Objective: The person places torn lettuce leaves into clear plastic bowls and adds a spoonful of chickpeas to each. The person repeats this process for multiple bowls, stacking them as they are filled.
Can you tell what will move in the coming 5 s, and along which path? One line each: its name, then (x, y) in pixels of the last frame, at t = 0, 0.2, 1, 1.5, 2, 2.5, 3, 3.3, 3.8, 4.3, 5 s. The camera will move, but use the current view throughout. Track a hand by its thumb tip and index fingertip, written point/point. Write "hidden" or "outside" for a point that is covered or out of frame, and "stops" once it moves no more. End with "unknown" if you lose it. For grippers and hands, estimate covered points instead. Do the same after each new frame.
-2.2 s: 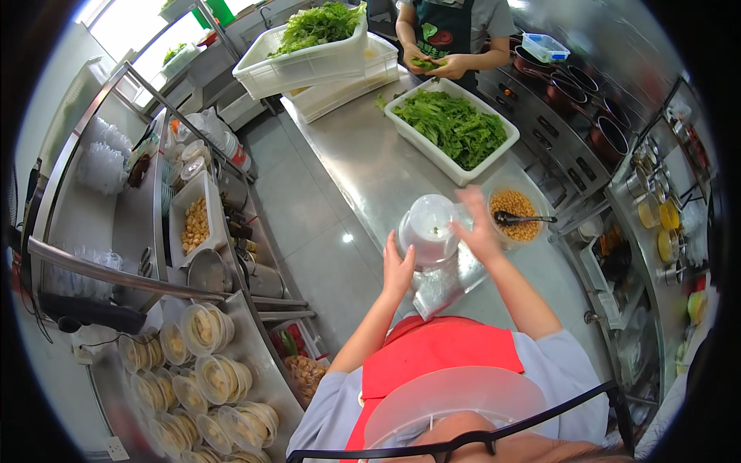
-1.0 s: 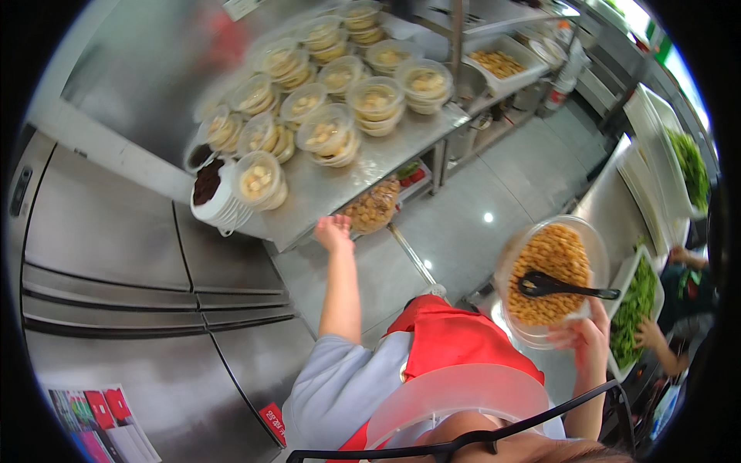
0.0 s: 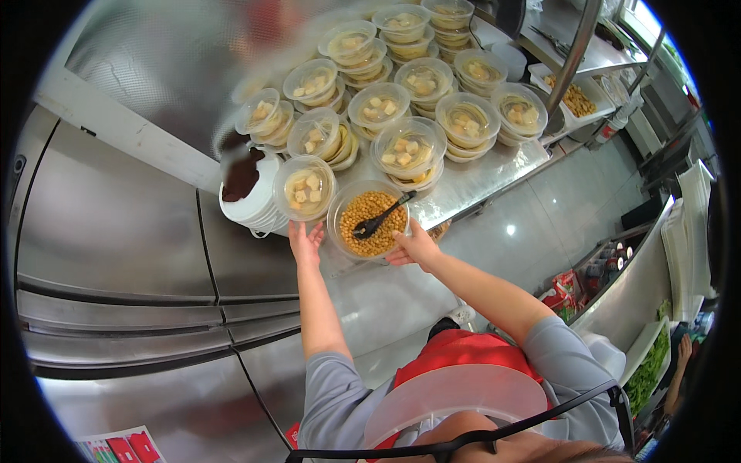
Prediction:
clear bowl of chickpeas with black spoon: (370, 221) (372, 221) (372, 221) (363, 216) (373, 211) (390, 228) stops
stack of clear bowls with tofu pieces: (306, 189) (306, 188) (254, 191) (248, 167) (256, 167) stops
stack of empty clear plastic bowls: hidden hidden hidden (595, 361) (595, 361) (596, 362) (628, 328) (634, 327) (627, 336) stops
white tray of torn lettuce: (648, 368) (648, 368) (648, 368) (648, 368) (648, 368) (641, 373) (633, 381) (639, 387) stops
clear plastic bowl: hidden hidden hidden hidden hidden hidden hidden hidden (649, 349) (667, 369) (613, 390)
clear plastic bowl: hidden hidden hidden hidden hidden hidden hidden hidden (657, 328) (654, 337) (561, 326)
left hand: (300, 218)/(293, 217) (300, 219)/(299, 218) (257, 217)/(260, 211) (260, 193)/(258, 196) (413, 201)/(403, 184) (589, 384)/(623, 358) (639, 341)/(656, 307) (647, 340)/(659, 302) (652, 341)/(665, 303) (640, 356)/(660, 304) (550, 322)/(551, 319)
right hand: (392, 235)/(411, 219) (403, 256)/(416, 236) (462, 308)/(459, 302) (380, 258)/(393, 232) (470, 335)/(464, 324) (612, 406)/(622, 404) (600, 410)/(608, 410) (615, 407)/(623, 404) (636, 356)/(634, 350) (646, 373)/(644, 372) (575, 406)/(581, 405)

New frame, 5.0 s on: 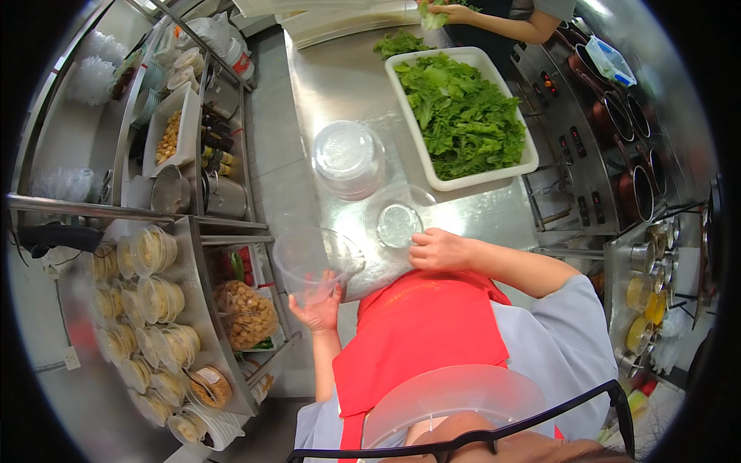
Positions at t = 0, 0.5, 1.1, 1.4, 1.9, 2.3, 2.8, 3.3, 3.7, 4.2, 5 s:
clear plastic bowl: (399, 218) (425, 229) stops
clear plastic bowl: (315, 263) (326, 264) (309, 264) (294, 267) (291, 280) (297, 271) (348, 260) (413, 231) (409, 237) (413, 237) (415, 234)
handful of lettuce leaves: hidden (502, 113) (507, 104) (408, 215) (424, 231) (424, 231) (424, 231) (424, 231) (424, 231) (424, 231) hidden
handful of lettuce leaves: hidden hidden hidden hidden hidden hidden hidden (477, 138) (494, 102) (502, 86) (453, 191)
left hand: (288, 295)/(309, 269) (302, 302)/(326, 259) (289, 313)/(307, 261) (276, 313)/(298, 264) (277, 320)/(293, 268) (279, 313)/(299, 262) (318, 287)/(343, 247) (387, 235)/(368, 222) (377, 245)/(364, 224) (380, 244)/(367, 225) (383, 232)/(370, 227)
right hand: (421, 261)/(420, 256) (490, 125)/(488, 122) (493, 110)/(492, 98) (419, 222)/(407, 219) (475, 133)/(476, 123) (492, 125)/(485, 121) (436, 182)/(430, 176) (487, 138)/(474, 128) (491, 104)/(490, 96) (492, 86)/(488, 82) (450, 198)/(447, 180)

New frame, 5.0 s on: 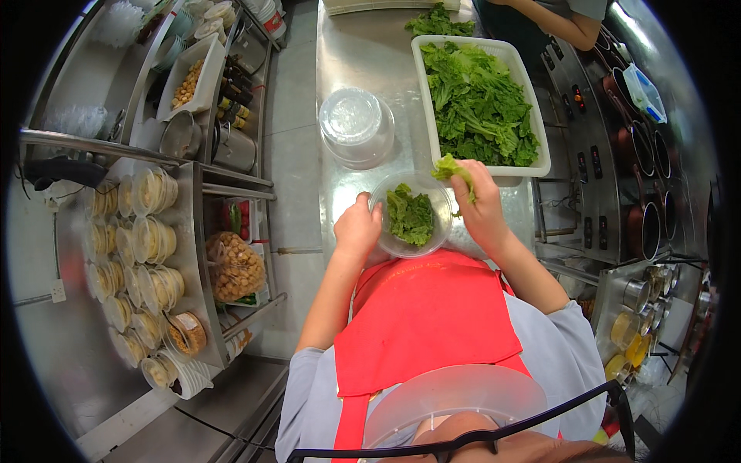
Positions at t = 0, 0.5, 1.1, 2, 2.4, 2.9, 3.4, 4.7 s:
clear plastic bowl: hidden hidden (351, 98) (337, 123) (423, 214) (425, 209) (423, 212) (425, 215)
handful of lettuce leaves: (453, 175) (404, 210) (414, 213) (414, 213) (414, 213) hidden hidden hidden
handful of lettuce leaves: hidden hidden hidden hidden (486, 107) (407, 199) (411, 214) (414, 215)
left hand: (379, 206)/(367, 198) (373, 127)/(337, 89) (349, 93)/(288, 70) (287, 159)/(240, 117) (380, 213)/(370, 195) (380, 203)/(380, 191) (381, 209)/(380, 197) (272, 145)/(298, 123)
right hand: (448, 182)/(450, 163) (415, 217)/(412, 212) (472, 124)/(479, 103) (419, 133)/(426, 108) (485, 107)/(489, 100) (429, 206)/(417, 197) (426, 218)/(409, 208) (518, 97)/(514, 89)

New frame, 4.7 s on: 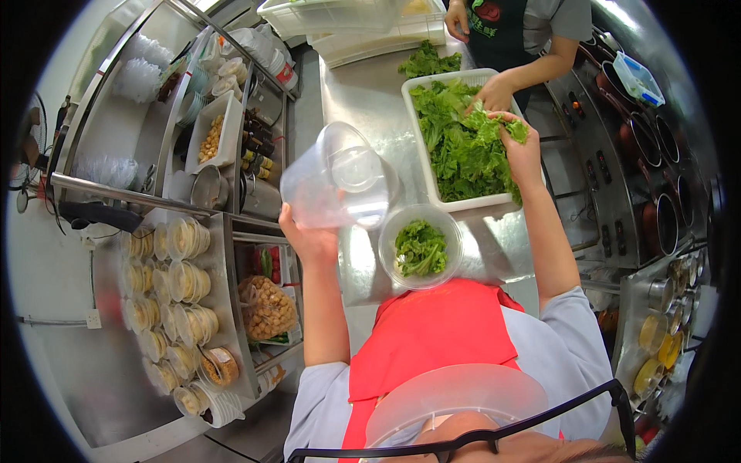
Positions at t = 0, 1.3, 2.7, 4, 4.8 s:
clear plastic bowl: (340, 176) (352, 188) (374, 276) (419, 242) (423, 245)
clear plastic bowl: (329, 184) (347, 199) (371, 281) (277, 299) (291, 288)
handful of lettuce leaves: (494, 131) (356, 202) (380, 280) (421, 241) (422, 244)
left hand: (283, 203)/(305, 181) (303, 231)/(333, 192) (352, 334)/(355, 245) (269, 345)/(276, 280) (273, 334)/(300, 259)
right hand: (496, 125)/(490, 119) (382, 256)/(373, 248) (405, 330)/(396, 323) (454, 258)/(446, 245) (467, 181)/(469, 176)

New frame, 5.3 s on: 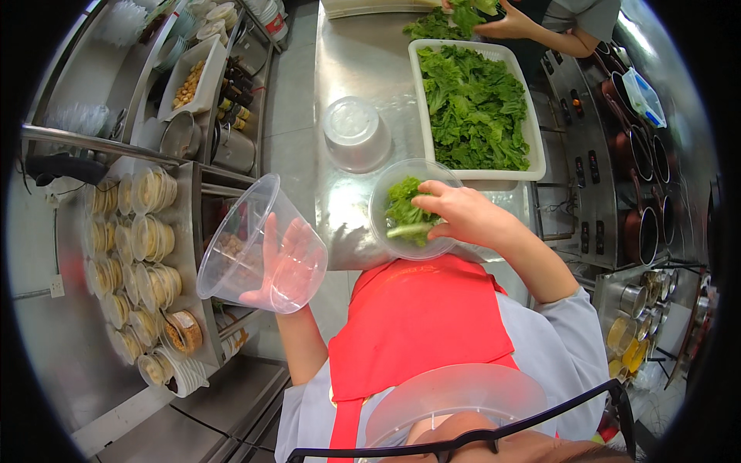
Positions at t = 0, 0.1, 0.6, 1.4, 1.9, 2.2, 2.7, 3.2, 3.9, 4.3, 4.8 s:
clear plastic bowl: (262, 249) (262, 249) (278, 232) (283, 226) (428, 209) (433, 213) (424, 208) (418, 206) stops
handful of lettuce leaves: hidden hidden hidden (502, 128) (509, 119) (498, 114) (493, 127) (410, 208) (416, 207) stops
left hand: (239, 304)/(273, 217) (239, 304)/(272, 215) (248, 289)/(285, 202) (250, 285)/(291, 198) (396, 258)/(359, 176) (384, 214)/(369, 185) (382, 206)/(382, 178) (376, 204)/(376, 177) (375, 204)/(373, 179) (417, 229)/(428, 217) (409, 222)/(416, 196)
right hand: (434, 224)/(423, 205) (420, 211)/(410, 193) (438, 220)/(426, 222) (505, 136)/(509, 135) (498, 144)/(499, 140) (495, 135)/(497, 124) (505, 133)/(506, 123) (436, 213)/(424, 204) (442, 183)/(434, 181) (502, 146)/(495, 139) (498, 126)/(500, 122)

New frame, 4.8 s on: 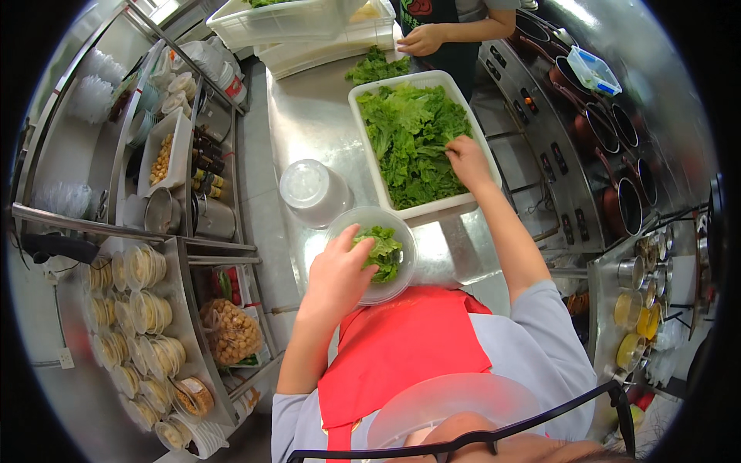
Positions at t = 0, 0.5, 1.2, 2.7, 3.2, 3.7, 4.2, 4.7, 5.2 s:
handful of lettuce leaves: hidden hidden hidden (414, 161) (378, 257) (378, 257) (378, 257) (378, 257) hidden
handful of lettuce leaves: hidden hidden hidden hidden hidden (438, 136) (459, 112) (388, 208) (446, 186)
left hand: (370, 269)/(371, 244) (317, 267)/(316, 253) (303, 198)/(292, 180) (335, 262)/(331, 246) (342, 251)/(338, 236) (342, 253)/(339, 239) (349, 247)/(342, 235) (346, 244)/(338, 231) (377, 266)/(375, 249)
right hand: (446, 153)/(447, 148) (464, 128)/(457, 128) (372, 280)/(374, 274) (410, 172)/(413, 160) (391, 227)/(378, 203) (432, 146)/(433, 144) (453, 114)/(443, 111) (396, 228)/(383, 221) (448, 194)/(427, 193)

